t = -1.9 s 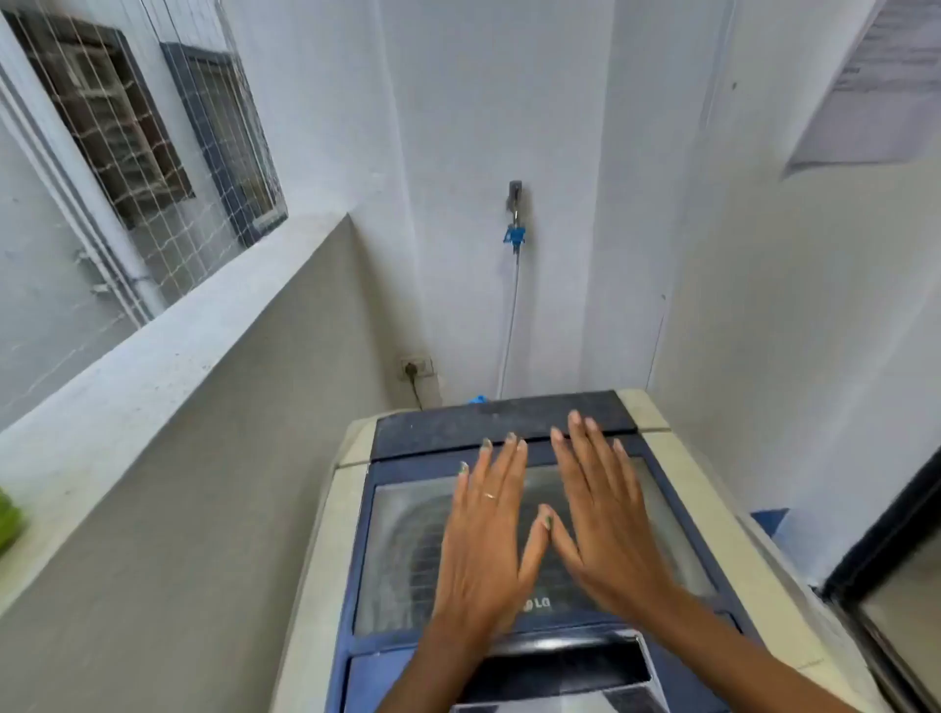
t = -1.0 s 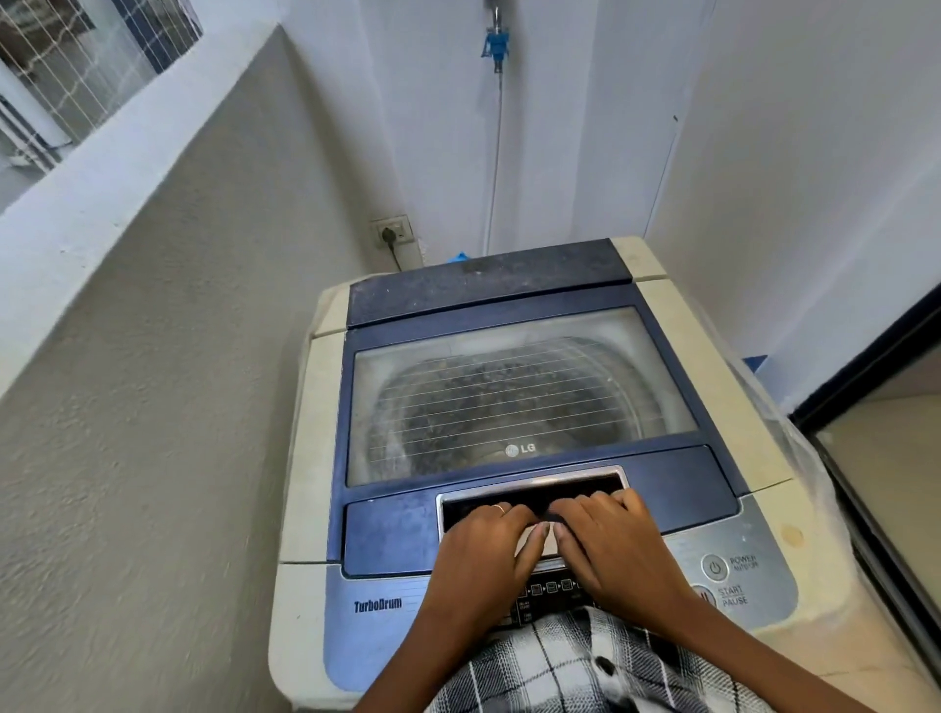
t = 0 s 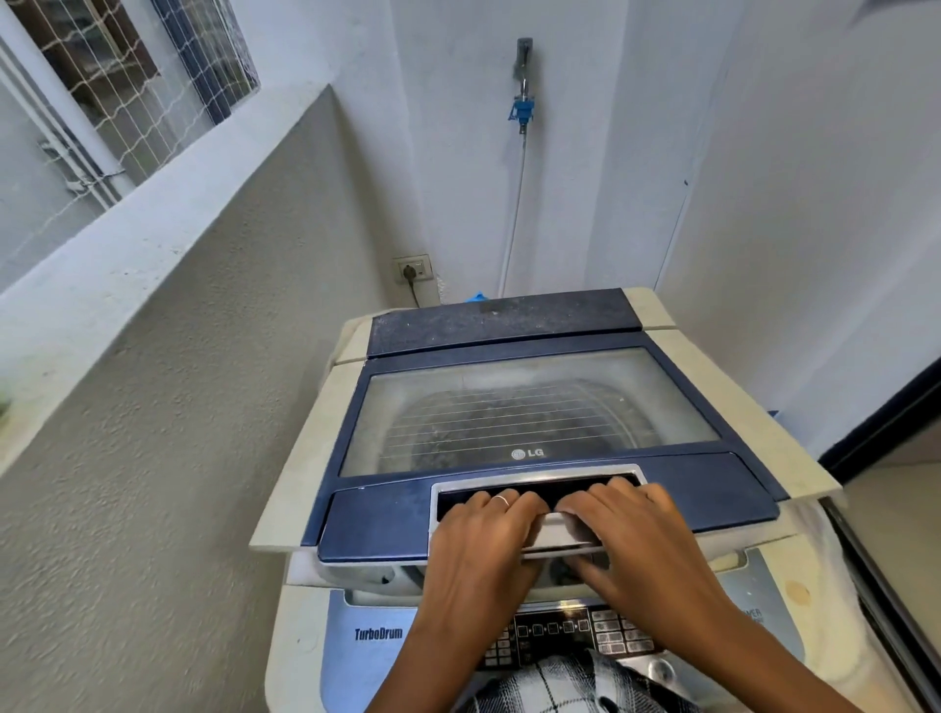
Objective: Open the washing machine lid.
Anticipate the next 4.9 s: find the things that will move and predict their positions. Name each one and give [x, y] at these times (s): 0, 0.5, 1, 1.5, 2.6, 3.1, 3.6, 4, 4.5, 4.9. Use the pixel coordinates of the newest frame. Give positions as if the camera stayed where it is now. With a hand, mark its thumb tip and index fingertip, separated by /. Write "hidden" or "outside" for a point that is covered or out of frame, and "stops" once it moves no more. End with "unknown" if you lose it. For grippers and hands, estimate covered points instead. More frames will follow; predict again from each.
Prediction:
washing machine lid: [526, 423] [524, 377] [526, 306] [518, 274] [498, 244] stops
left hand: [553, 553]/[545, 524] [538, 448]/[524, 398] [524, 311]/[491, 235] [515, 213]/[473, 131] [494, 122]/[465, 82] [495, 126]/[464, 84] [493, 144]/[455, 82] [492, 159]/[459, 104] [497, 254]/[465, 183] [555, 427]/[532, 365]
right hand: [564, 580]/[558, 528] [564, 449]/[567, 389] [550, 307]/[572, 223] [534, 215]/[552, 129] [507, 132]/[518, 76] [507, 134]/[519, 75] [510, 148]/[524, 80] [503, 148]/[512, 79] [536, 263]/[552, 189] [580, 436]/[592, 379]

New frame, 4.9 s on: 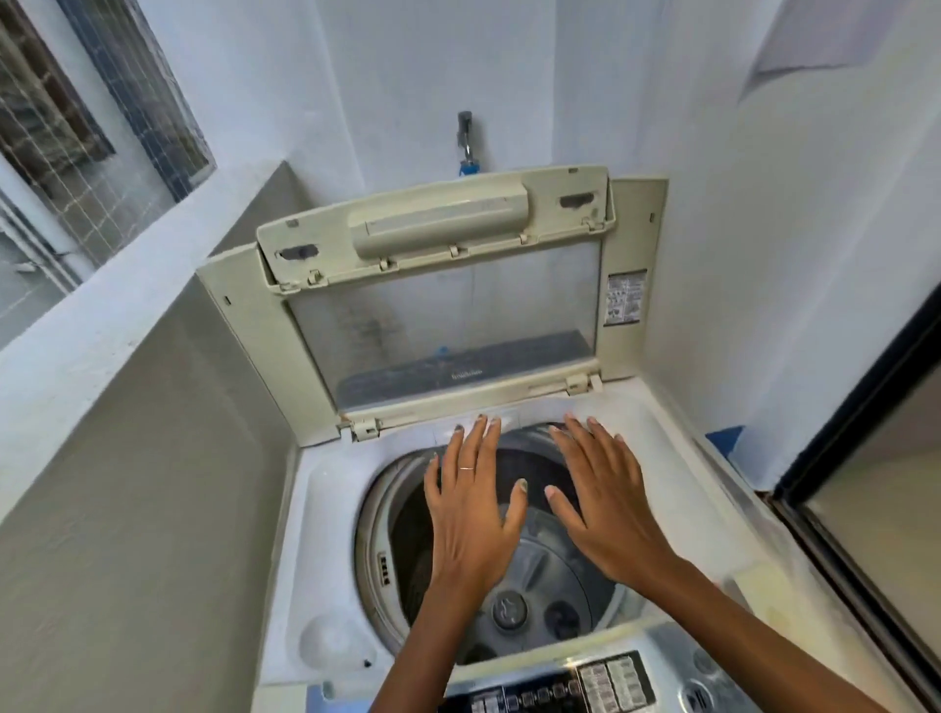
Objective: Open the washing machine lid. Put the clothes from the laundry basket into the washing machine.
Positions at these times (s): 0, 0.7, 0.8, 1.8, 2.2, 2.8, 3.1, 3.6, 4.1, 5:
dark olive-grey shirt: hidden hidden hidden [653, 482] [657, 496] [685, 468] [691, 456] [721, 461] [699, 463] [768, 392]
left hand: [522, 478]/[494, 419] [706, 523]/[685, 467] [742, 497]/[723, 447] [680, 521]/[658, 519] [686, 536]/[669, 538] [658, 485]/[646, 519] [662, 469]/[687, 487] [707, 456]/[714, 448] [677, 444]/[660, 452] [725, 369]/[718, 380]
right hand: [548, 484]/[553, 425] [708, 507]/[706, 465] [750, 479]/[739, 444] [666, 504]/[659, 470] [687, 533]/[678, 520] [706, 457]/[701, 458] [703, 445]/[705, 453] [689, 444]/[681, 443] [711, 435]/[686, 450] [753, 378]/[739, 368]

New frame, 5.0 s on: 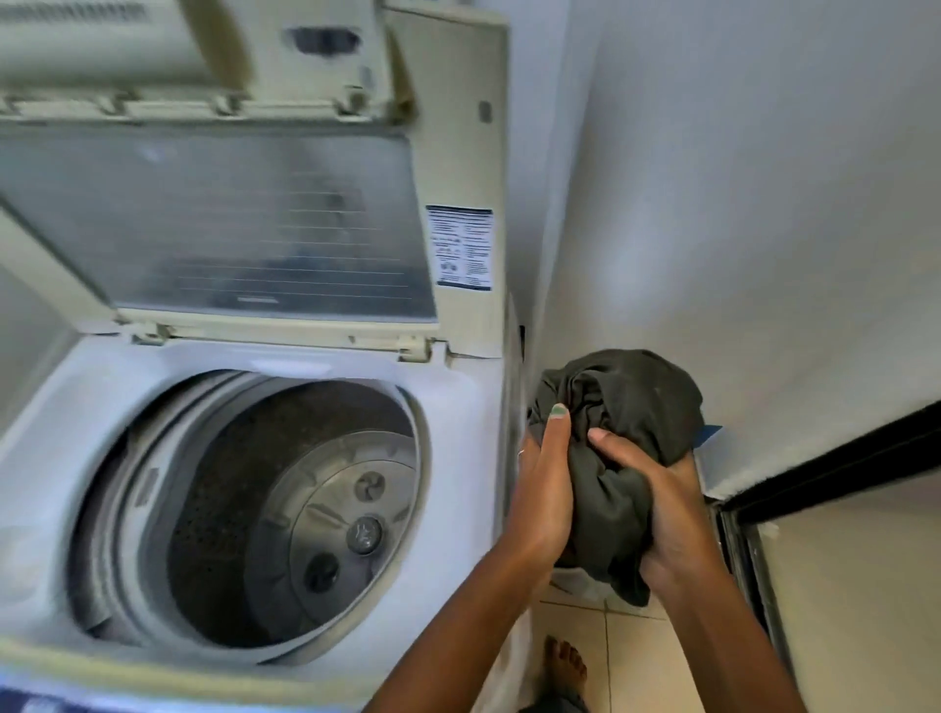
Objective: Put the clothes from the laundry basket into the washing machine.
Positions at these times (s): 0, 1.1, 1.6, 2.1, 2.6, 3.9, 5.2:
dark olive-grey shirt: [617, 456] [265, 342] [283, 404] [166, 455] [193, 427] [265, 393] [337, 514]
left hand: [566, 405]/[577, 408] [46, 344]/[17, 299] [5, 312]/outside outside outside outside [436, 532]/[457, 499]
right hand: [591, 434]/[607, 404] [129, 252]/[141, 256] [173, 168]/[249, 234] [117, 380]/[109, 311] [105, 454]/[128, 483] [45, 218]/[23, 159] [467, 532]/[460, 511]

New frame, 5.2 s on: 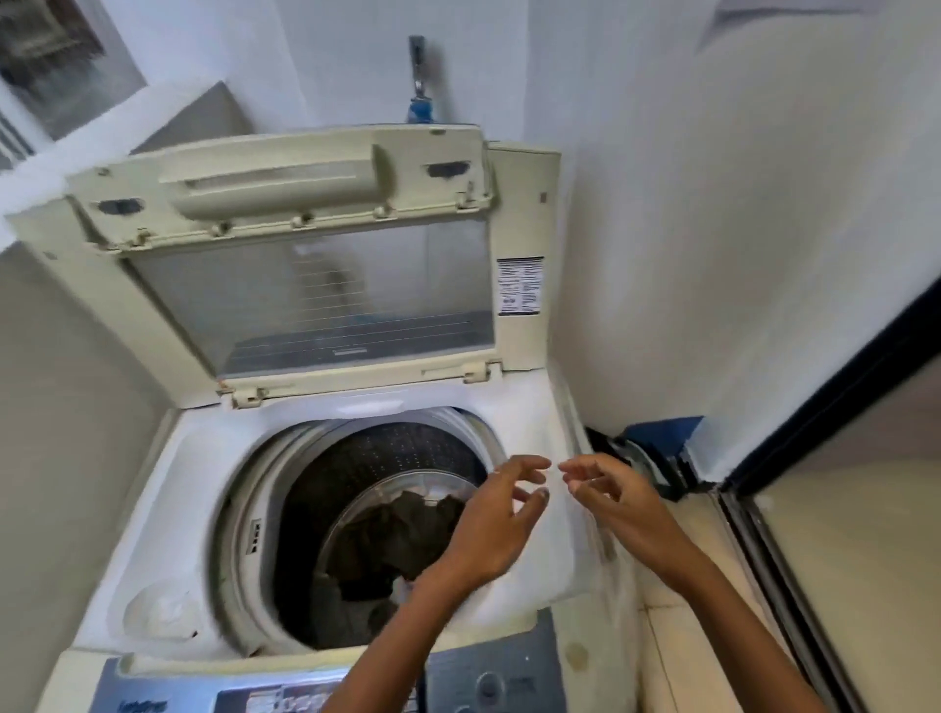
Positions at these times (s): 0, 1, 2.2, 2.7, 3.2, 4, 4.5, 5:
brown patterned shorts: hidden [568, 545] [616, 463] [525, 443] [419, 419] [413, 393] [428, 402] [447, 406]
left hand: [546, 485]/[553, 461] [613, 542]/[599, 540] [598, 422]/[645, 417] unknown
right hand: [568, 481]/[557, 469] [602, 526]/[604, 485] [709, 424]/[689, 399] unknown

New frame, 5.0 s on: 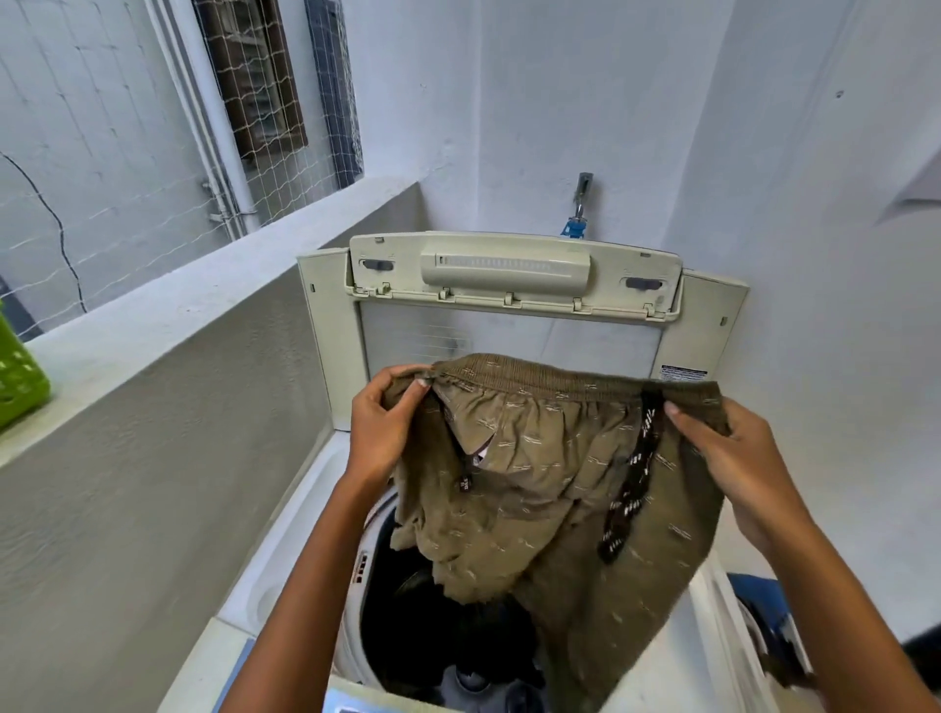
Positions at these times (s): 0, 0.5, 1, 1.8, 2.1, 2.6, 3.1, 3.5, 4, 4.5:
brown patterned shorts: [559, 492] [528, 480] [493, 630] [456, 630] stops
black garment: [663, 626] [663, 626] [663, 626] [663, 626] [663, 626] [663, 626] [663, 626] [663, 626] [661, 636] [702, 656]
left hand: [424, 380]/[429, 369] [402, 366]/[415, 366] [440, 564]/[427, 589] [595, 614]/[601, 627] [764, 631]/[767, 623] [895, 702]/[876, 681] outside [671, 699]/[653, 692] [652, 668]/[644, 686] [668, 656]/[646, 657]
right hand: [667, 406]/[664, 395] [624, 373]/[605, 364] [568, 560]/[568, 553] [626, 618]/[612, 614] [787, 631]/[767, 620] [904, 697]/[886, 686] outside/[760, 693] [670, 647]/[667, 587] [689, 660]/[671, 637] [740, 703]/[714, 680]

